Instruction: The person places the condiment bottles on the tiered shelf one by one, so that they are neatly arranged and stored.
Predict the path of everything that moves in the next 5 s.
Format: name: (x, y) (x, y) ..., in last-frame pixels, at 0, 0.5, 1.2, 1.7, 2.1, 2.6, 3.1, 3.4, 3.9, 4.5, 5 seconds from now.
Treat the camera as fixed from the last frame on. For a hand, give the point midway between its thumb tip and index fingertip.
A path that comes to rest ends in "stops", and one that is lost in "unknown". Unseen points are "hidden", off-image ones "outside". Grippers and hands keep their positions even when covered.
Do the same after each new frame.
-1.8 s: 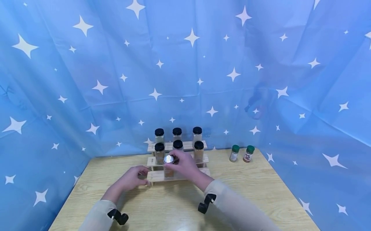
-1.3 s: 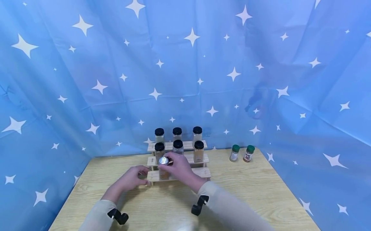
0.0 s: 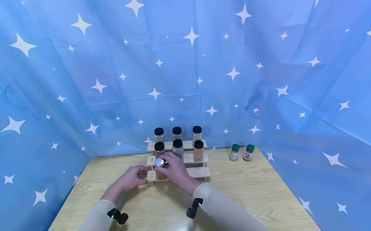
right hand: (160, 164) (163, 164) (184, 162) (207, 159) (223, 155) (237, 151) (240, 148) (240, 147) stops

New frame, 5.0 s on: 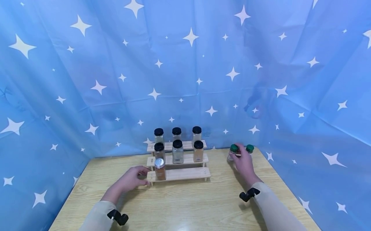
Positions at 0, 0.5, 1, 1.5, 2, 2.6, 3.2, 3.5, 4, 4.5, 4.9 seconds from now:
green-capped bottle of white seasoning: (232, 153) (229, 153) (226, 155) (220, 156) (213, 159) (199, 164) (188, 167) (182, 167) (179, 168) stops
right hand: (237, 148) (234, 148) (230, 151) (225, 152) (216, 156) (201, 161) (190, 165) (184, 165) (180, 166) stops

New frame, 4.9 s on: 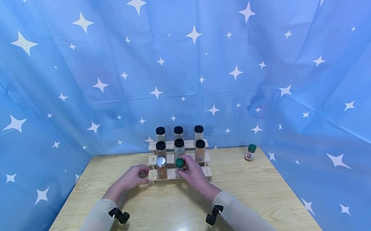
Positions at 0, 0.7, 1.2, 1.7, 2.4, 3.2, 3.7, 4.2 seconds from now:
green-capped bottle of reddish seasoning: (250, 153) (250, 153) (250, 153) (250, 153) (250, 153) (247, 154) (243, 153) (237, 154)
right hand: (182, 166) (189, 166) (222, 153) (255, 145) (256, 147) (251, 149) (247, 148) (242, 149)

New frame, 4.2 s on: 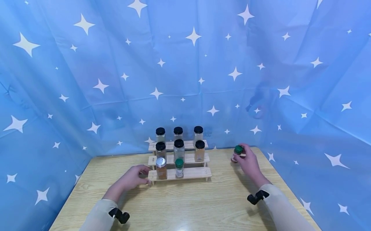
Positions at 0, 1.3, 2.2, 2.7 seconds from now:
green-capped bottle of reddish seasoning: (237, 154) (220, 157) (205, 163) (200, 166)
right hand: (241, 149) (222, 153) (207, 160) (202, 164)

